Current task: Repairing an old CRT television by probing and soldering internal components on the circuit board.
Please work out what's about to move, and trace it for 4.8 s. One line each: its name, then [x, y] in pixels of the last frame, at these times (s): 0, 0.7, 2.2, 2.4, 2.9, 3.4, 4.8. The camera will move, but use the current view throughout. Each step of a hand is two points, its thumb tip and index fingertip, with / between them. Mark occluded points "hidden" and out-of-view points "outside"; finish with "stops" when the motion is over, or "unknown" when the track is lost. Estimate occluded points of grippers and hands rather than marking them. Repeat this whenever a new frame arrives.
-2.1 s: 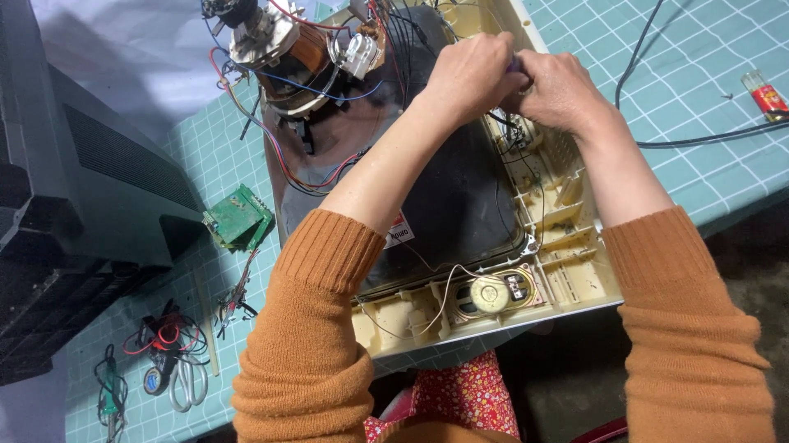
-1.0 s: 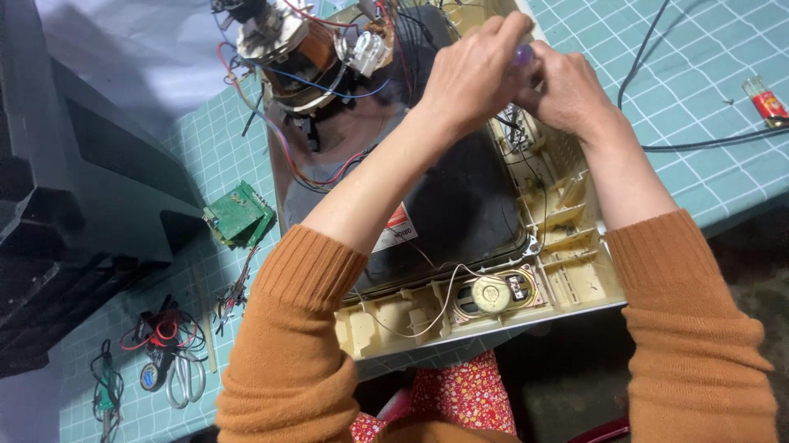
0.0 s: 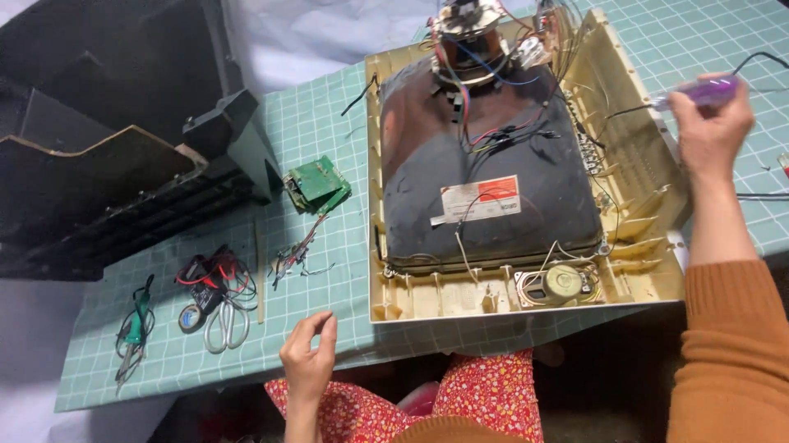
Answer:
purple-handled screwdriver: [681, 97] [660, 218] [386, 391] [384, 393] [385, 393] [386, 398] [367, 392]
left hand: [333, 321]/[332, 315] [359, 343]/[362, 338] [327, 368]/[339, 357] [325, 369]/[332, 350] [324, 371]/[332, 362] [322, 374]/[332, 362] [364, 363]/[372, 355]
right hand: [678, 93]/[699, 79] [710, 239]/[706, 222] [412, 402]/[410, 383] [409, 409]/[407, 387] [403, 414]/[398, 383] [412, 413]/[400, 391] [382, 413]/[379, 383]

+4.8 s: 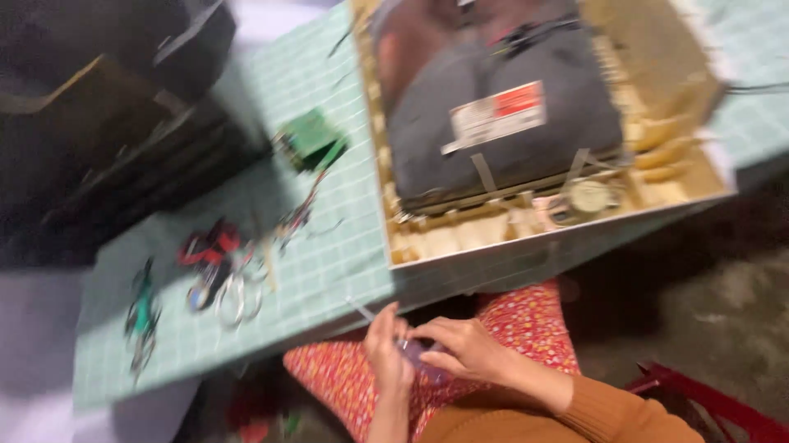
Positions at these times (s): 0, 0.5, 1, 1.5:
purple-handled screwdriver: [401, 341] [427, 332] [338, 303] [311, 292]
left hand: [392, 315]/[399, 307] [427, 320]/[436, 345] [355, 299]/[370, 299] [336, 288]/[349, 296]
right hand: [422, 357]/[414, 328] [445, 324]/[438, 311] [788, 134]/[756, 136] outside

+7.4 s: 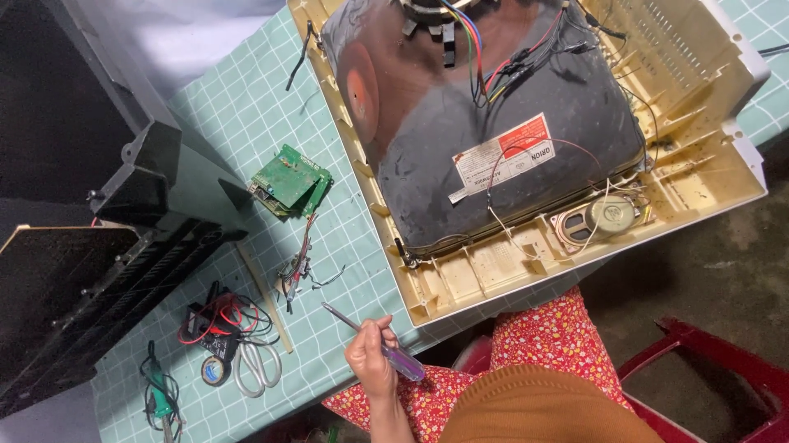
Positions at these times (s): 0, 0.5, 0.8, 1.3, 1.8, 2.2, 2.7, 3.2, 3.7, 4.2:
left hand: [373, 326]/[393, 327] [376, 322]/[394, 317] [371, 331]/[385, 328] [360, 336]/[374, 333] stops

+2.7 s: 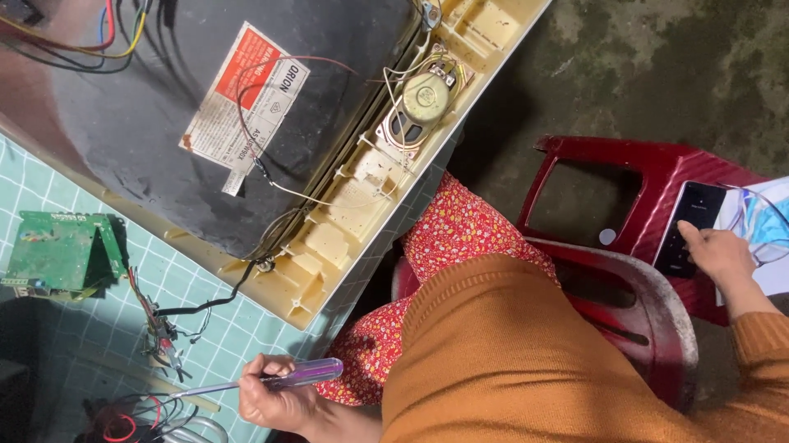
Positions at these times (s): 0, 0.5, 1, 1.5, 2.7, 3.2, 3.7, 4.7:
purple-handled screwdriver: [266, 379] [267, 377] [269, 377] [265, 380] [262, 381] [258, 389] [259, 402] [287, 421]
left hand: [245, 379]/[261, 362] [246, 377]/[262, 359] [247, 376]/[264, 359] [245, 378]/[262, 361] [240, 381]/[256, 362] [232, 387]/[249, 369] [233, 401]/[251, 382] [269, 420]/[284, 407]
right hand: [678, 218]/[690, 251] [676, 225]/[692, 263] [676, 228]/[699, 270] [733, 209]/[723, 251] unknown

